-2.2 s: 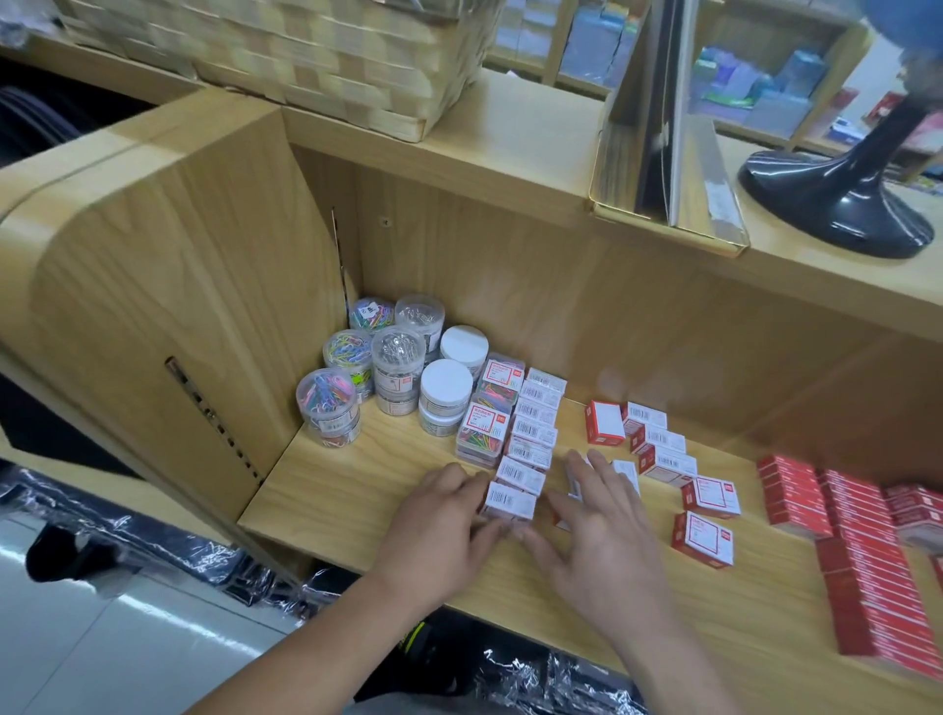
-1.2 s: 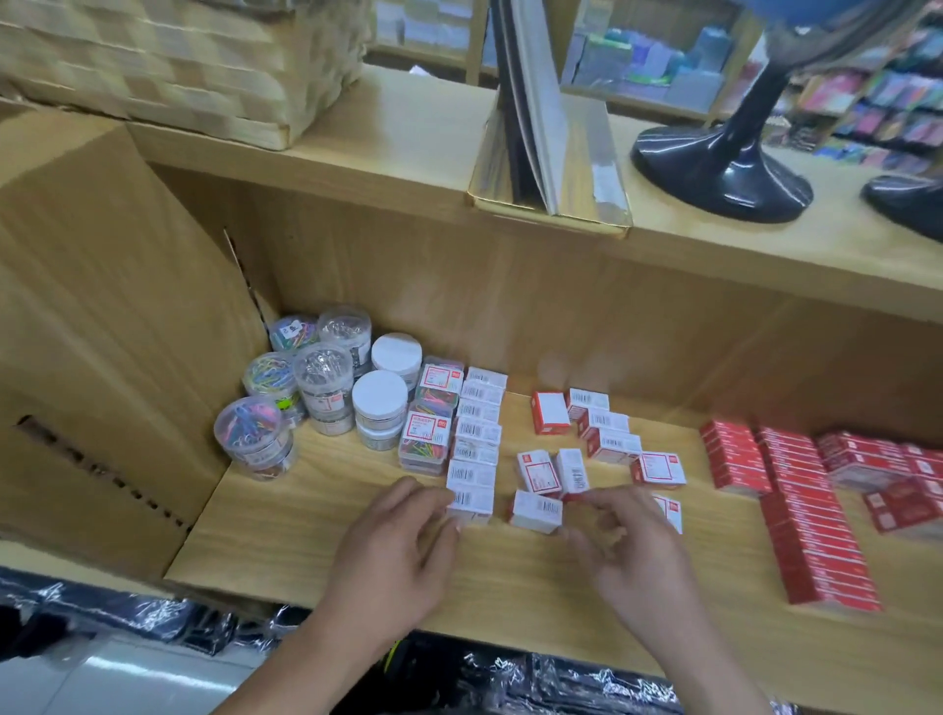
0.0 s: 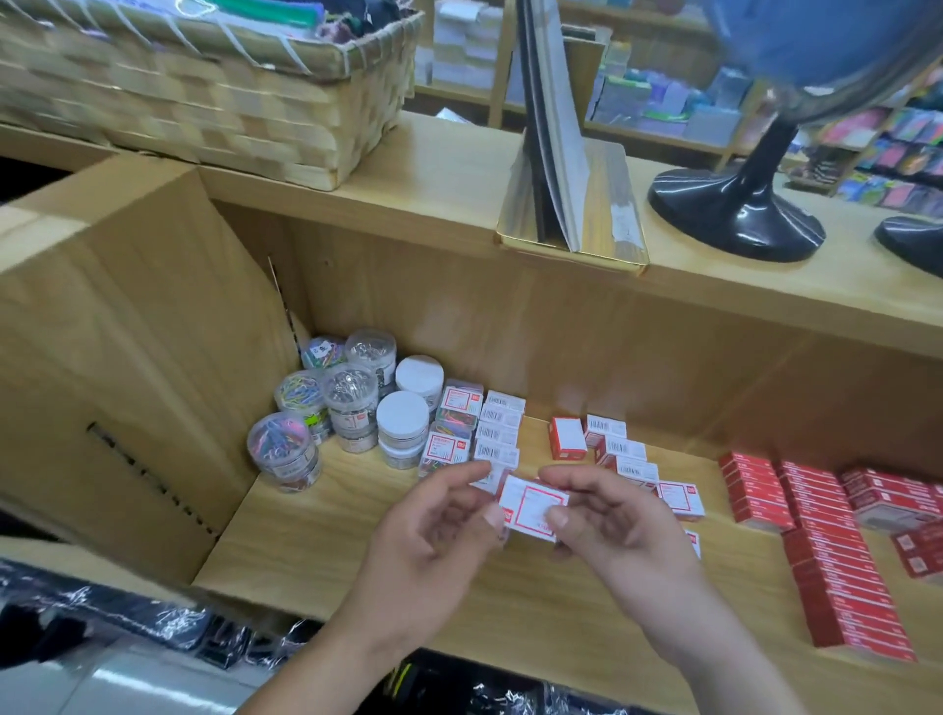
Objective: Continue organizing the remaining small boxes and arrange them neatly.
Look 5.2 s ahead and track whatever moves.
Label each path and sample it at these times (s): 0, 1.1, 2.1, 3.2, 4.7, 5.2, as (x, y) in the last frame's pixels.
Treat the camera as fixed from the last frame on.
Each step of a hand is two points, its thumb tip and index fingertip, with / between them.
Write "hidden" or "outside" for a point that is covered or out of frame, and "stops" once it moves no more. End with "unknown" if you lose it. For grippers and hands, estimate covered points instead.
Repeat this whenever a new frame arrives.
small red-and-white box: (532, 507) (507, 392) stops
small red-and-white box: (550, 499) (550, 499) (566, 504) (508, 403) stops
small red-and-white box: (588, 494) (588, 494) (588, 494) (588, 494) hidden (611, 526)
small red-and-white box: (693, 544) (693, 544) (672, 540) (565, 447) (500, 423) (500, 423)
left hand: (501, 518)/(490, 470) (442, 485)/(449, 451) (587, 519)/(556, 484) (501, 409)/(490, 405) (476, 512)/(463, 472) (592, 563)/(606, 519)
right hand: (548, 520)/(543, 485) (507, 398)/(532, 393) (667, 558)/(678, 527) (571, 467)/(576, 443) (533, 458)/(537, 446) (614, 543)/(618, 561)

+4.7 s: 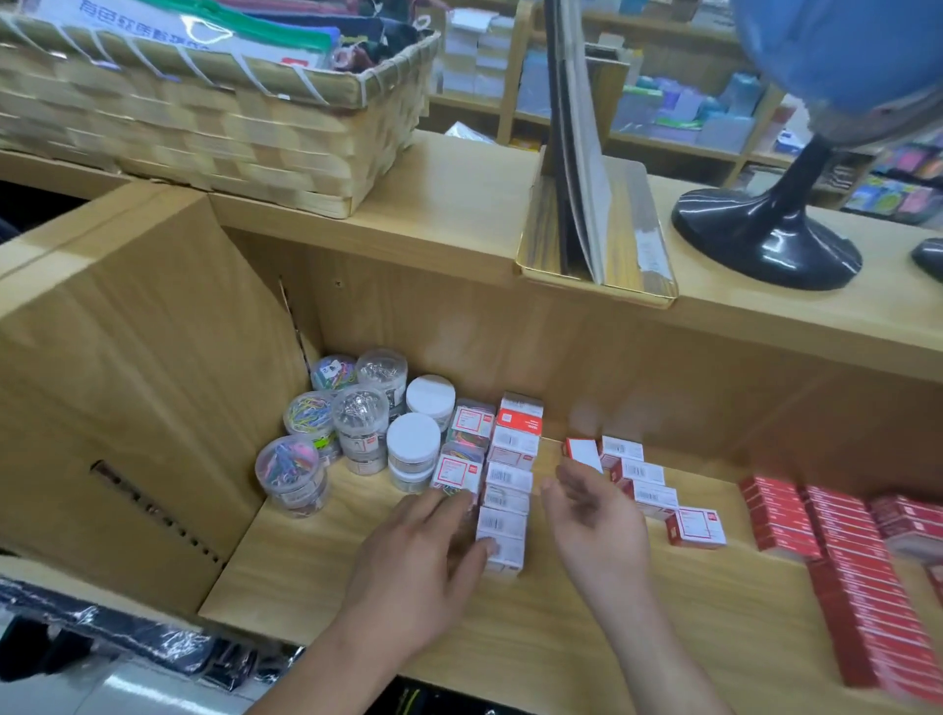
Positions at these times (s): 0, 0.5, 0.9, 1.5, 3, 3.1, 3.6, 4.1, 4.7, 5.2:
small red-and-white box: hidden (627, 557) (633, 574) (575, 656) (467, 625) (468, 627) (465, 634) (491, 610) stops
small red-and-white box: (695, 526) (695, 526) (695, 526) (688, 573) (499, 580) (498, 584) (511, 601) (496, 579) (492, 572) (492, 572)
left hand: (492, 544)/(478, 501) (613, 601)/(628, 555) (655, 592)/(639, 554) (565, 692)/(564, 613) (455, 646)/(459, 603) (451, 648)/(457, 607) (456, 649)/(455, 615) (483, 627)/(456, 549) (455, 647)/(461, 563) (589, 538)/(587, 500)
right hand: (550, 485)/(553, 472) (634, 575)/(639, 595) (684, 594)/(673, 572) (678, 588)/(707, 568) (512, 603)/(521, 565) (507, 611)/(512, 580) (529, 611)/(528, 599) (503, 630)/(506, 577) (505, 633)/(520, 577) (641, 505)/(654, 474)

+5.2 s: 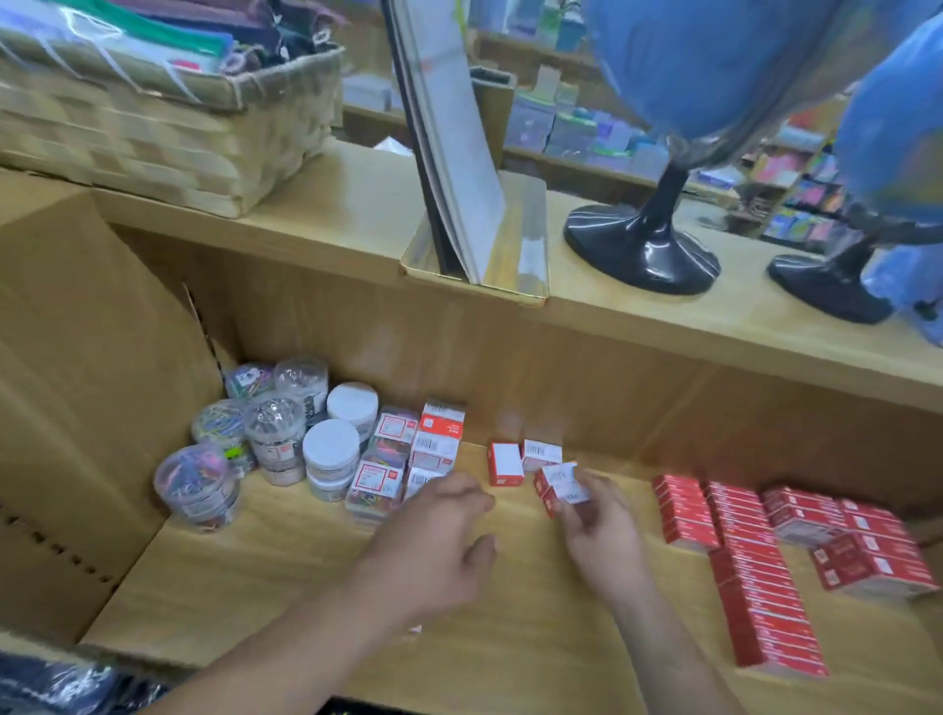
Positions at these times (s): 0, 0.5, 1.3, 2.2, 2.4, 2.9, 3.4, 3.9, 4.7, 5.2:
small red-and-white box: (564, 486) (598, 552) (539, 524) (429, 469) stops
small red-and-white box: hidden hidden (432, 543) (366, 495) (384, 502) (432, 491) stops
left hand: (496, 534)/(499, 499) (533, 544)/(547, 496) (458, 565)/(452, 532) (346, 502)/(355, 461) (358, 505)/(367, 461) (381, 495)/(401, 469) (406, 478)/(419, 457) (429, 427)/(442, 408) (431, 433)/(450, 426) (412, 443)/(418, 427)
right hand: (557, 504)/(571, 474) (586, 569)/(606, 553) (556, 530)/(551, 510) (440, 484)/(442, 469) (437, 492)/(439, 478) (437, 511)/(447, 479) (423, 508)/(425, 485) (467, 415)/(447, 444) (478, 420)/(467, 394) (460, 423)/(460, 401)

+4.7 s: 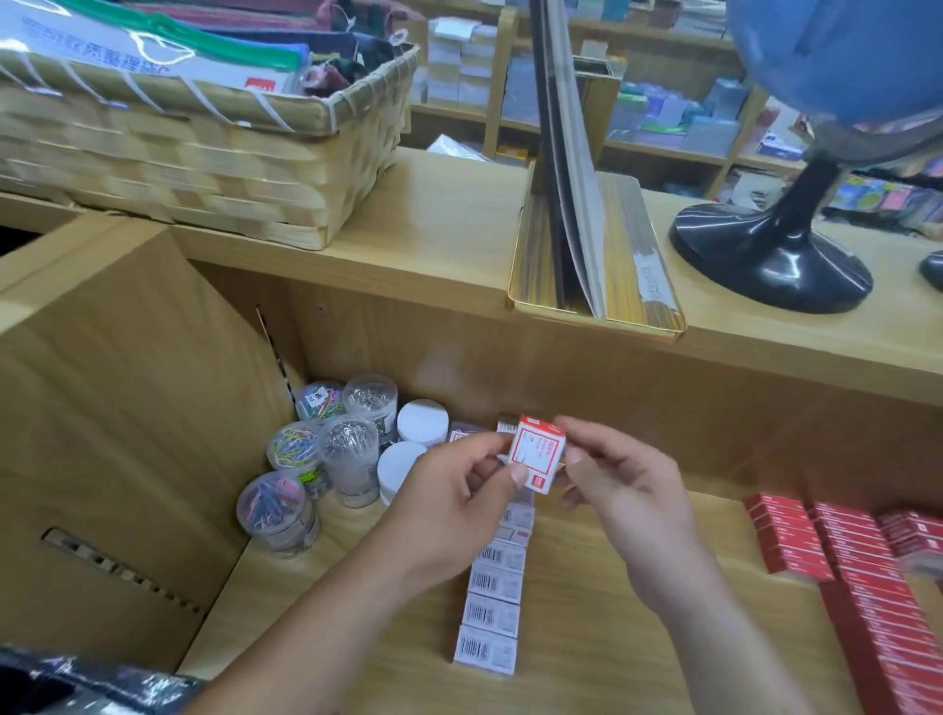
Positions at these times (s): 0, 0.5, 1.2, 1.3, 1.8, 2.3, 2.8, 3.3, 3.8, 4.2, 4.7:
small red-and-white box: (536, 451) (537, 444) (519, 432) (518, 432) (517, 439) (515, 441) stops
small red-and-white box: (660, 532) (660, 532) (660, 532) (660, 532) (660, 532) (660, 532) (660, 532) (653, 534) (671, 569) (668, 587) (590, 598)
small red-and-white box: (630, 480) (630, 480) (630, 480) (630, 480) (630, 480) (630, 480) (630, 480) (630, 480) (644, 496) (549, 593) (504, 564)
left hand: (518, 465)/(539, 457) (497, 476)/(503, 457) (480, 509)/(483, 483) (484, 517)/(485, 490) (486, 528)/(485, 500) (486, 536)/(483, 503) (492, 532)/(484, 537) (581, 518)/(575, 483) (619, 509)/(620, 485) (544, 626)/(536, 584) (497, 578)/(496, 541)
right hand: (570, 451)/(557, 423) (549, 454)/(548, 430) (525, 437)/(515, 415) (526, 440)/(516, 416) (522, 454)/(511, 429) (527, 456)/(515, 430) (534, 476)/(518, 452) (661, 529)/(682, 518) (665, 573)/(686, 566) (659, 596)/(670, 563) (584, 612)/(592, 577)

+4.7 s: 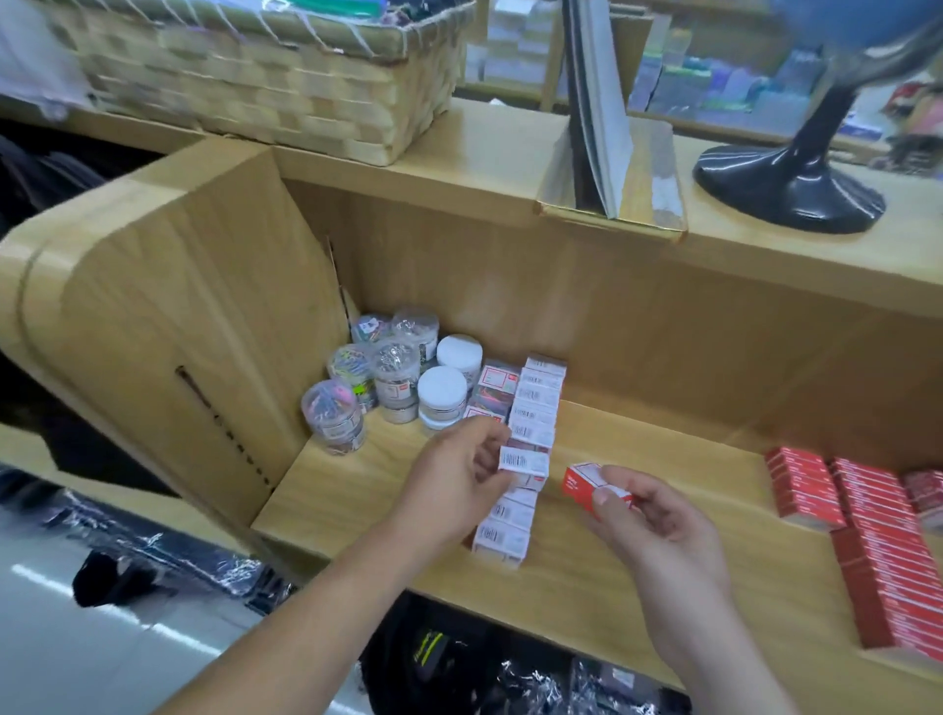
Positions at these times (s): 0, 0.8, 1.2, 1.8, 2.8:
small red-and-white box: (501, 541) (501, 541) (501, 541) (510, 544) (521, 501)
small red-and-white box: (595, 486) (503, 493) (518, 477) stops
left hand: (516, 480)/(517, 443) (502, 504)/(504, 463) (495, 538)/(483, 472) (499, 561)/(494, 514) (487, 520)/(496, 505)
right hand: (589, 501)/(600, 475) (515, 518)/(533, 478) (531, 502)/(525, 481) (531, 513)/(519, 503) (523, 527)/(533, 508)

